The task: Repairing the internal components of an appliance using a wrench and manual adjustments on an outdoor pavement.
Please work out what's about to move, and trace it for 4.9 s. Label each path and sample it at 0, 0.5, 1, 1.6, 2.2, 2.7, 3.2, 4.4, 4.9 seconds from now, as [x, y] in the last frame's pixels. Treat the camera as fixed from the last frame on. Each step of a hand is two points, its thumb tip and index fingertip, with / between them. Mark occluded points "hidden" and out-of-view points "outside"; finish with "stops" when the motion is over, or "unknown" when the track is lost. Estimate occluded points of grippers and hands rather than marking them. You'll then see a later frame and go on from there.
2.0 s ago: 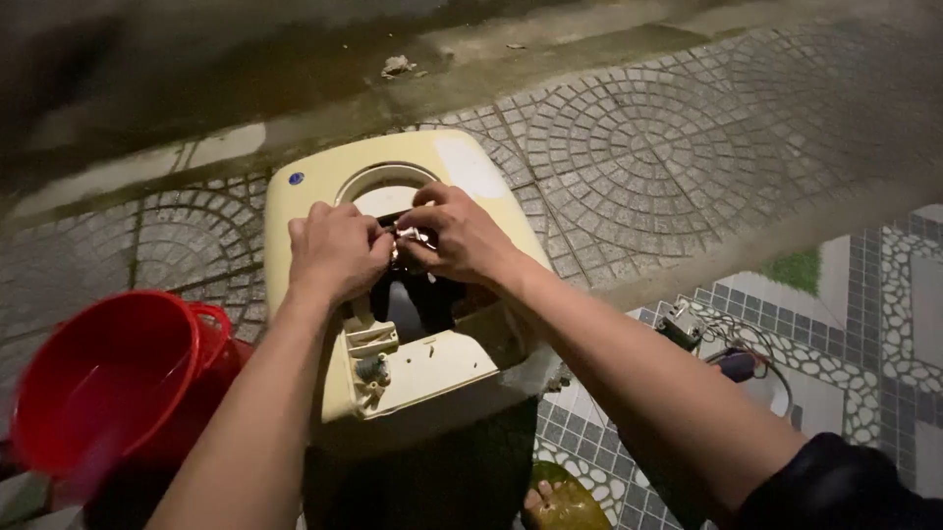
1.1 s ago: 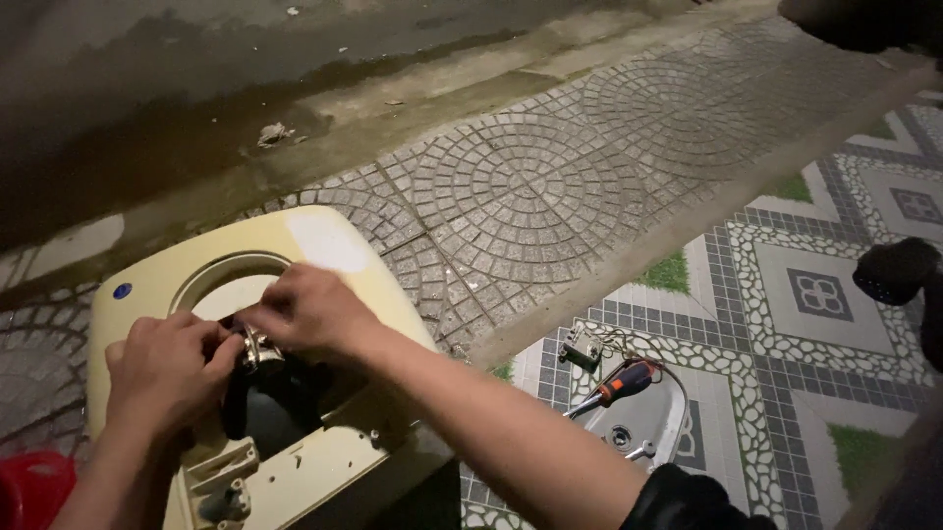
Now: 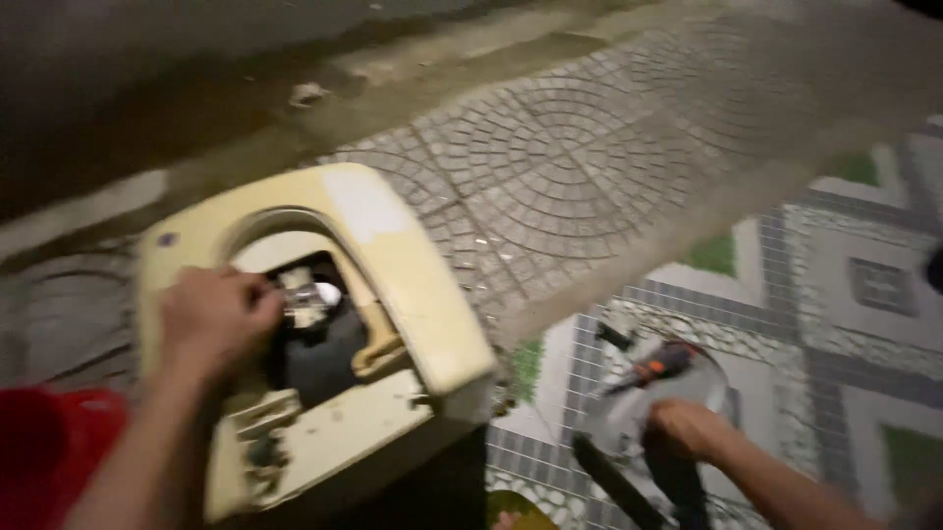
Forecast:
silver metal wrench: hidden hidden hidden [330, 225] [322, 245] [339, 240] [339, 244] [317, 264] [344, 243]

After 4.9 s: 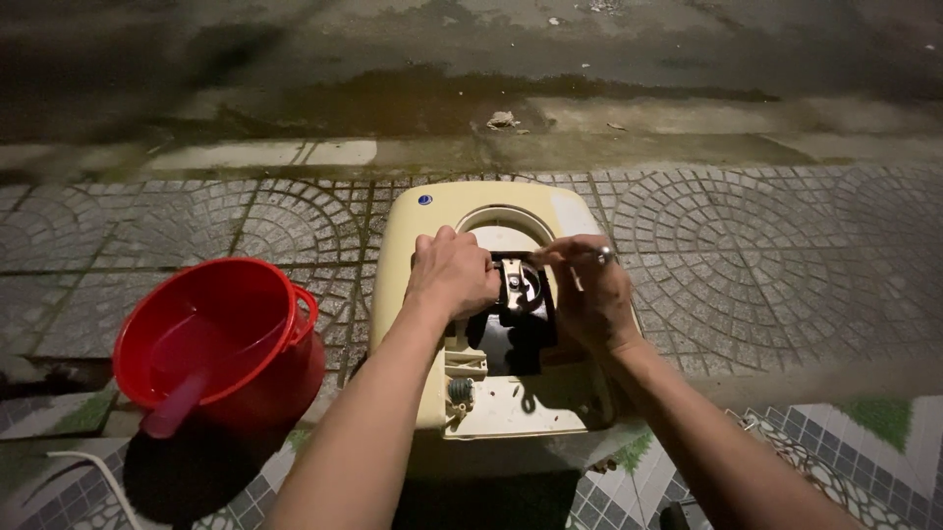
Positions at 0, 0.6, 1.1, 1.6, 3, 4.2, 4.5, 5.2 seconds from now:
silver metal wrench: [578, 258] [518, 289] [515, 270] [511, 224] [535, 247] [493, 250] [539, 244] [514, 246]
left hand: [490, 273]/[485, 279] [492, 271]/[486, 274] [526, 265]/[518, 247] [529, 215]/[520, 207] [526, 276]/[540, 249] [498, 244]/[484, 216] [535, 258]/[543, 227] [523, 264]/[527, 232]
right hand: [550, 251]/[550, 255] [518, 295]/[509, 284] [532, 277]/[516, 259] [524, 270]/[520, 244] [522, 291]/[528, 286] [517, 282]/[508, 260] [521, 284]/[520, 274] [513, 282]/[511, 268]

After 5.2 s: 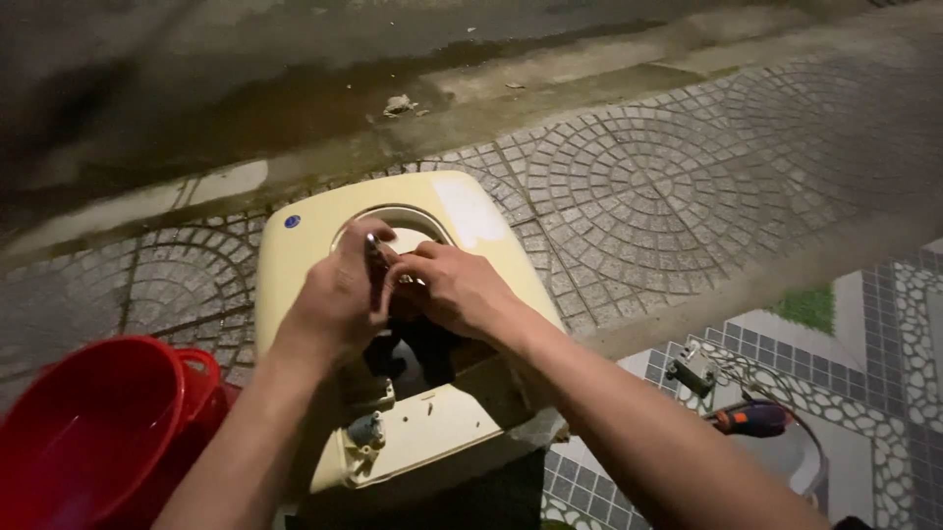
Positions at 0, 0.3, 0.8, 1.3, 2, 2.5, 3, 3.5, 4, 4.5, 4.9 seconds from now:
silver metal wrench: [380, 256] [395, 263] [292, 267] [285, 264] [290, 267] [318, 275] [313, 275] [330, 284] [385, 268] [302, 280] [318, 279]
left hand: [397, 272]/[389, 237] [403, 270]/[396, 255] [275, 251]/[267, 254] [289, 251]/[297, 261] [287, 280]/[297, 278] [320, 264]/[315, 271] [313, 262]/[318, 270] [353, 280]/[338, 283] [390, 287]/[386, 268] [316, 265]/[305, 275] [330, 264]/[326, 276]
right hand: [400, 291]/[395, 277] [404, 292]/[405, 282] [400, 303]/[390, 280] [397, 293]/[395, 275] [406, 338]/[385, 277] [407, 340]/[399, 278] [398, 332]/[388, 280] [398, 334]/[394, 284] [411, 329]/[410, 288] [396, 334]/[393, 283] [392, 333]/[391, 277]

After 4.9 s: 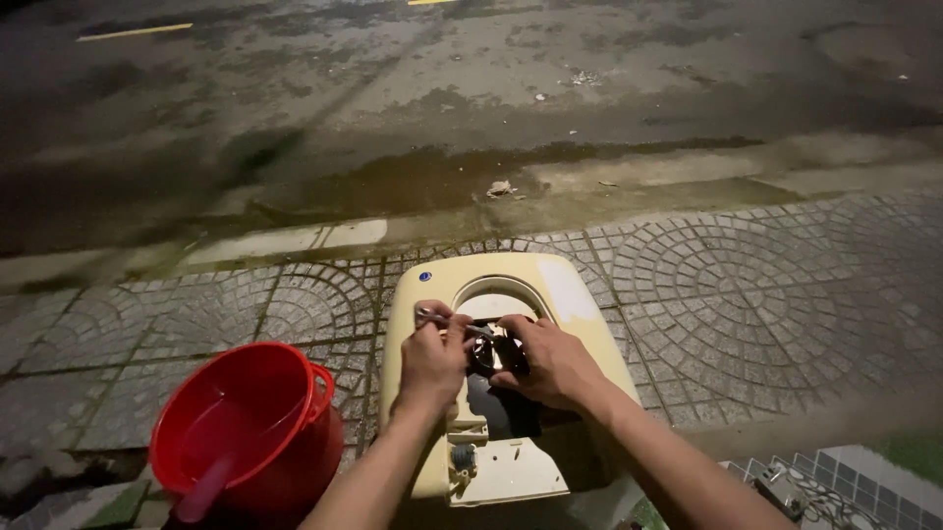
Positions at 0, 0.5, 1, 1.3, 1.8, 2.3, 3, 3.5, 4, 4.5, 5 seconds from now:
silver metal wrench: [452, 322] [489, 323] [455, 298] [482, 321] [519, 325] [469, 302] [495, 311] [464, 300] [514, 320] [518, 316] [441, 318]
left hand: [465, 313]/[457, 321] [499, 329]/[492, 326] [479, 299]/[471, 299] [492, 330]/[484, 318] [512, 355]/[514, 326] [482, 306]/[469, 298] [504, 338]/[494, 318] [483, 307]/[471, 304] [506, 341]/[506, 320] [506, 328]/[511, 314] [457, 320]/[451, 316]
right hand: [499, 378]/[504, 332] [509, 359]/[501, 331] [500, 355]/[497, 328] [501, 356]/[501, 335] [508, 356]/[517, 348] [497, 358]/[495, 337] [499, 358]/[500, 329] [505, 361]/[505, 322] [511, 362]/[513, 339] [507, 365]/[521, 345] [494, 349]/[492, 332]

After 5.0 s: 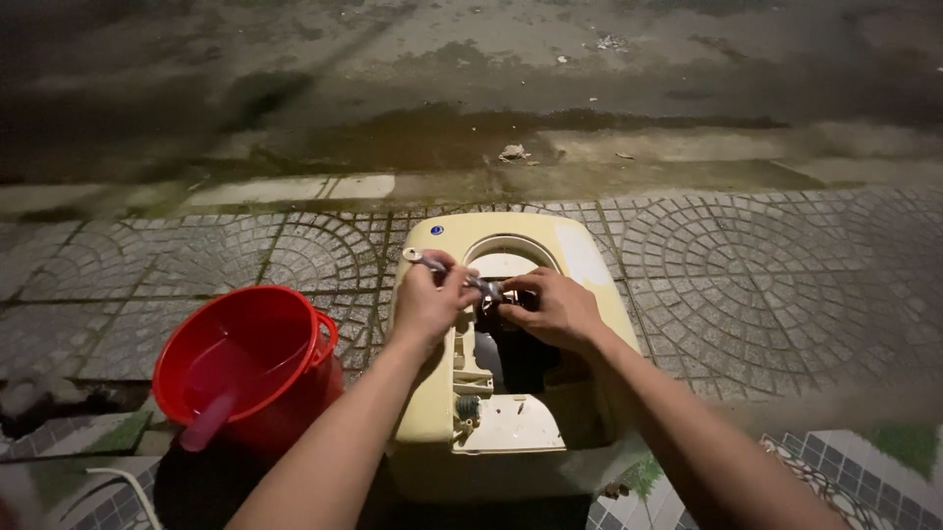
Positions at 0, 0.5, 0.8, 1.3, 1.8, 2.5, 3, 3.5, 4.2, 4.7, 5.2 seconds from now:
silver metal wrench: [451, 272] [452, 276] [454, 277] [500, 281] [511, 273] [488, 267] [511, 277] [469, 254] [511, 275] [498, 263] [522, 275]
left hand: [468, 275]/[461, 271] [466, 271]/[455, 268] [467, 271]/[458, 269] [514, 290]/[502, 291] [518, 313]/[503, 285] [508, 286]/[497, 283] [514, 301]/[507, 281] [491, 263]/[484, 263] [518, 298]/[509, 279] [513, 283]/[494, 273] [525, 322]/[512, 272]
right hand: [503, 307]/[501, 291] [507, 307]/[508, 299] [506, 308]/[508, 295] [501, 324]/[509, 296] [504, 323]/[518, 300] [507, 311]/[511, 290] [511, 315]/[519, 300] [505, 311]/[511, 293] [510, 320]/[517, 299] [507, 317]/[512, 298] [511, 328]/[521, 304]

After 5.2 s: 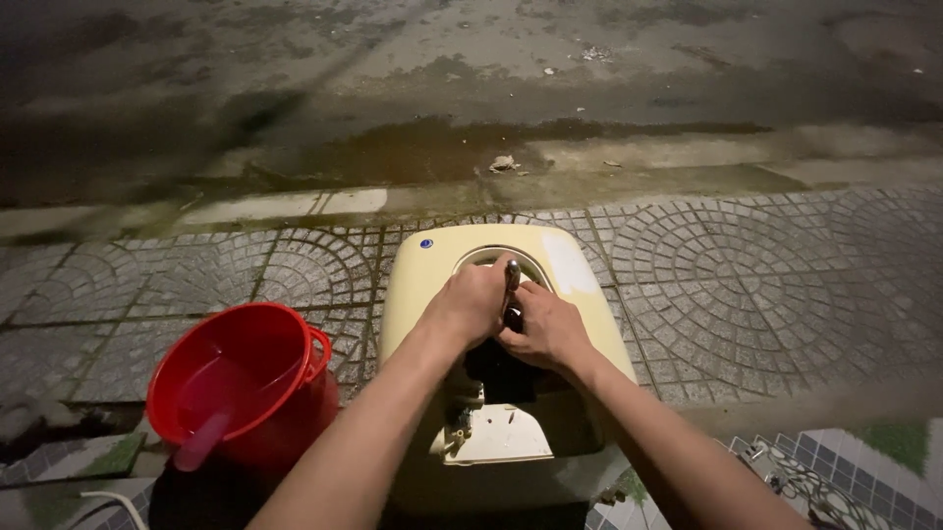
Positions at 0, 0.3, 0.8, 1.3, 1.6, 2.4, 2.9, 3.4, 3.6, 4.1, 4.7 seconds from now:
silver metal wrench: [511, 284] [506, 272] [509, 279] [508, 281] [514, 284] [512, 282] [514, 286] [474, 283] [421, 286] stops
left hand: [516, 331]/[502, 282] [506, 294]/[498, 280] [509, 331]/[499, 288] [501, 300]/[496, 284] [501, 314]/[502, 285] [499, 297]/[501, 281] [498, 303]/[506, 284] [482, 296]/[474, 296] [428, 273]/[416, 270] [437, 283]/[425, 285] [434, 276]/[424, 284]
right hand: [503, 337]/[512, 312] [503, 332]/[509, 310] [500, 329]/[511, 316] [502, 335]/[510, 313] [501, 333]/[513, 319] [499, 334]/[512, 319] [502, 336]/[515, 321] [497, 322]/[500, 311] [498, 314]/[498, 311] [505, 298]/[502, 298] [559, 279]/[545, 270]

